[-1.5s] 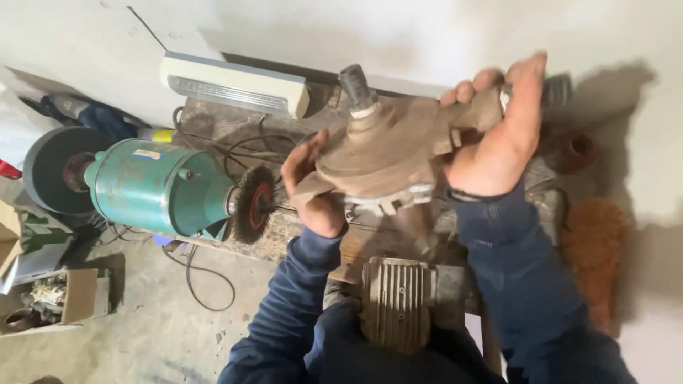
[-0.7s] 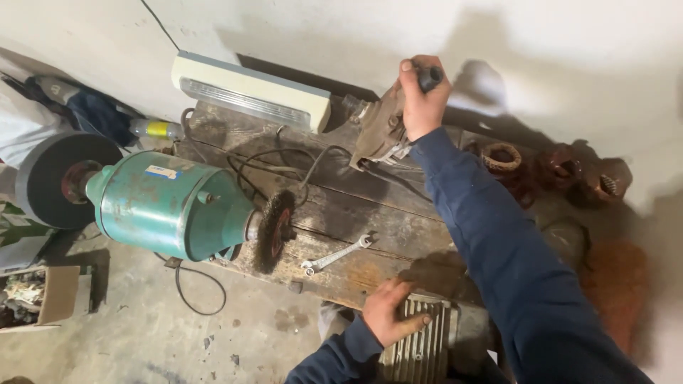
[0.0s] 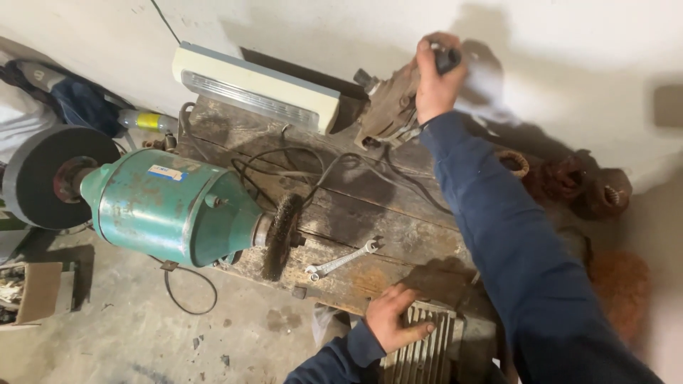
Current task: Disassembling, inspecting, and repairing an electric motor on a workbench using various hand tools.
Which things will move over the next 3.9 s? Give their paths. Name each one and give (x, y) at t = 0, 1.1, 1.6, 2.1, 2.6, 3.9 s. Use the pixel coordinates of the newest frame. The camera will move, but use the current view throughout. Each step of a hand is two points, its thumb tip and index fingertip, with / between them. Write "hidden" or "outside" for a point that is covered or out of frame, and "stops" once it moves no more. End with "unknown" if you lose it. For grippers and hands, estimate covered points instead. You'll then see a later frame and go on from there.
metal pump head with rotor: (395, 105) (400, 123) stops
finned electric motor housing with terminal box and cord: (429, 343) (437, 344) (441, 326) (456, 337) (492, 320) (484, 306)
left hand: (430, 329)/(418, 296) (420, 302)/(422, 297) (419, 263)/(410, 272) (482, 288)/(474, 237) (506, 273)/(507, 256) (434, 284)/(445, 258)
right hand: (421, 46)/(426, 41) (484, 382)/(492, 344) (481, 320)/(473, 290) (465, 317)/(483, 280) (504, 290)/(493, 254) (516, 327)/(505, 287)

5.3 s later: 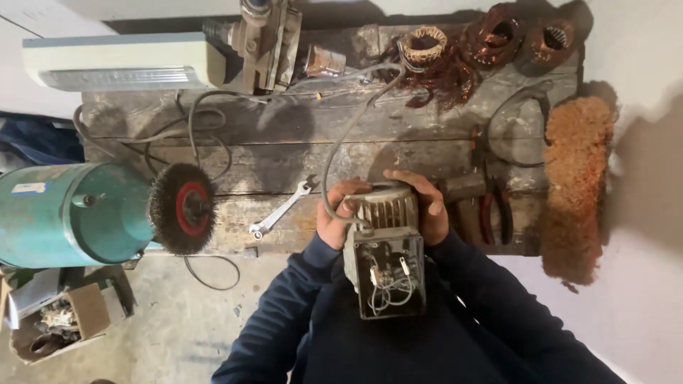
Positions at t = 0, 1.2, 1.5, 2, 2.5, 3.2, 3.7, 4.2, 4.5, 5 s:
finned electric motor housing with terminal box and cord: (384, 241) (376, 237) (366, 232) (366, 243) (384, 234) (382, 221) (379, 224) (412, 223) stops
screwdriver with black and orange handle: (477, 149) (477, 149) (492, 143) (476, 132) (616, 178) (408, 248) (415, 247) (473, 349) (463, 336) (464, 316)
left hand: (349, 206)/(362, 191) (345, 194)/(355, 175) (307, 205)/(289, 176) (335, 251)/(351, 217) (362, 260)/(368, 212) (397, 300)/(397, 251) (364, 299)/(369, 292) (398, 274)/(409, 266) (397, 261)/(401, 259) (398, 262)/(409, 218)
right hand: (440, 208)/(396, 176) (408, 204)/(402, 177) (479, 141)/(499, 130) (471, 133)/(482, 128) (607, 227)/(659, 222) (394, 277)/(412, 240) (400, 268)/(419, 237) (469, 377)/(490, 332) (473, 365)/(476, 337) (468, 344)/(476, 314)

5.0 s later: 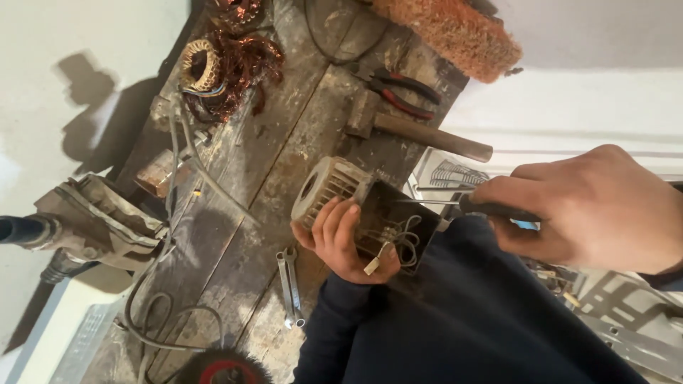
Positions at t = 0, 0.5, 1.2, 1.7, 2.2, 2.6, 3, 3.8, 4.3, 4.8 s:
screwdriver with black and orange handle: (475, 206) (472, 203) (462, 206) (454, 217) (441, 227) (427, 224) (402, 235) (393, 234) (422, 242) (418, 239)
left hand: (388, 239)/(352, 206) (388, 240)/(357, 209) (385, 240)/(328, 209) (391, 242)/(337, 205) (391, 239)/(351, 205) (391, 239)/(353, 205) (391, 240)/(353, 207) (396, 232)/(365, 200) stops
right hand: (500, 228)/(478, 200) (497, 226)/(476, 198) (485, 229)/(467, 199) (484, 240)/(460, 196) (469, 251)/(447, 205) (459, 248)/(457, 209) (477, 227)/(426, 214) (468, 279)/(405, 223) (479, 254)/(406, 234) (475, 230)/(416, 228)

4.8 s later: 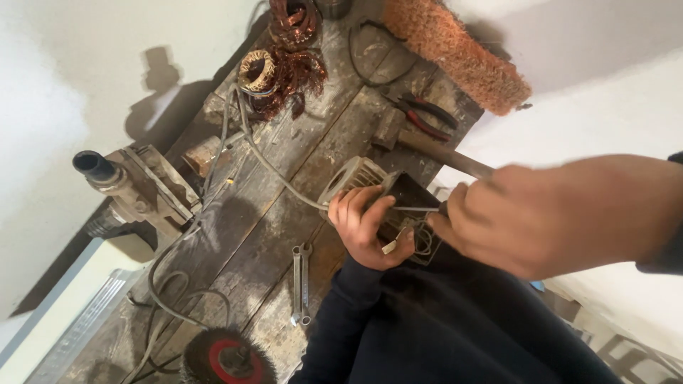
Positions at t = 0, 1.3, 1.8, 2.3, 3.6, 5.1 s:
finned electric motor housing with terminal box and cord: (380, 198) (379, 199) (377, 198) (378, 197) (380, 201) (379, 217)
screwdriver with black and orange handle: (442, 210) (439, 223) (430, 213) (431, 215) (436, 227) (376, 169)
left hand: (411, 230)/(389, 197) (407, 233)/(384, 200) (405, 231)/(382, 201) (402, 230)/(379, 201) (400, 232)/(378, 203) (335, 276)/(331, 268)
right hand: (489, 216)/(438, 208) (474, 269)/(425, 264) (490, 239)/(434, 207) (496, 235)/(460, 199) (493, 264)/(438, 254) (384, 190)/(373, 174)

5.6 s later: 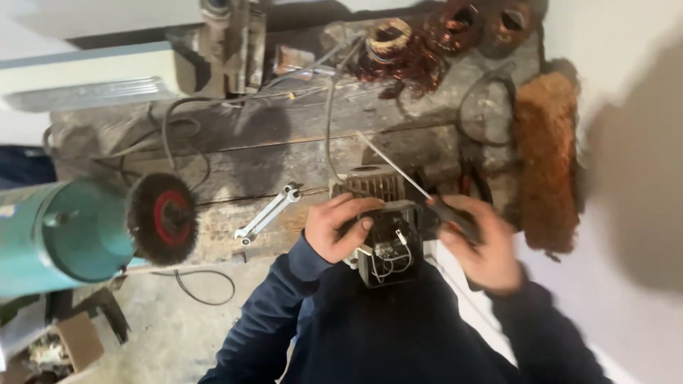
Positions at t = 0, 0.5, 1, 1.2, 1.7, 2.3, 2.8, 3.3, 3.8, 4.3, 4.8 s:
finned electric motor housing with terminal box and cord: (378, 222) (384, 220) (381, 222) (381, 222) (385, 218) (373, 213) (372, 212) (370, 213) (366, 213) (365, 220) (366, 219)
screwdriver with black and orange handle: (440, 208) (473, 271) (466, 261) (464, 262) (458, 246) (416, 253) (405, 253) (407, 257) (407, 258) (454, 251) (455, 246)
left hand: (365, 222)/(376, 201) (375, 244)/(389, 202) (373, 241)/(384, 201) (370, 241)/(381, 202) (385, 237)/(392, 198) (374, 237)/(381, 200) (371, 240)/(378, 204) stops
right hand: (444, 230)/(451, 200) (481, 292)/(476, 262) (474, 281)/(471, 260) (474, 283)/(473, 262) (463, 264)/(484, 269) (414, 293)/(422, 246) (427, 293)/(394, 250) (437, 298)/(394, 254) (432, 296)/(398, 259) (479, 263)/(445, 256) (462, 274)/(432, 256)

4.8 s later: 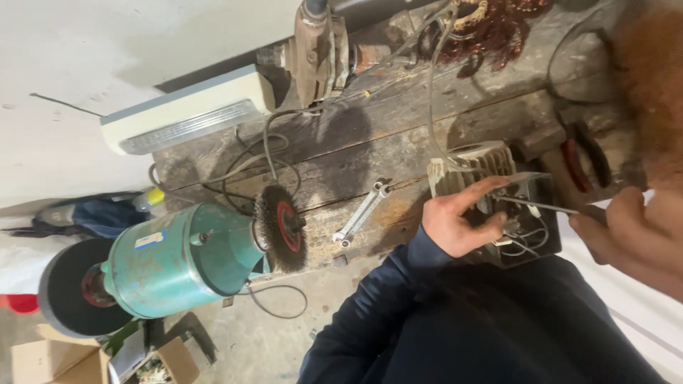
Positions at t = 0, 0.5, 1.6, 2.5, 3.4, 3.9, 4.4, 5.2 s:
finned electric motor housing with terminal box and cord: (493, 198) (495, 197) (496, 199) (477, 200) (473, 191) (477, 203) (435, 214) (372, 213)
screwdriver with black and orange handle: (589, 215) (565, 219) (586, 223) (560, 227) (542, 208) (632, 156) (598, 133) (647, 169)
left hand: (502, 220)/(503, 181) (502, 218)/(505, 177) (489, 218)/(493, 178) (474, 247)/(454, 187) (468, 244)/(469, 184) (463, 238)/(452, 194) (409, 239)/(388, 209) (327, 230)/(321, 215)
right hand: (604, 244)/(562, 230) (629, 234)/(566, 208) (653, 256)/(591, 213) (505, 238)/(507, 222) (499, 217)/(494, 202) outside outside/(679, 98) outside

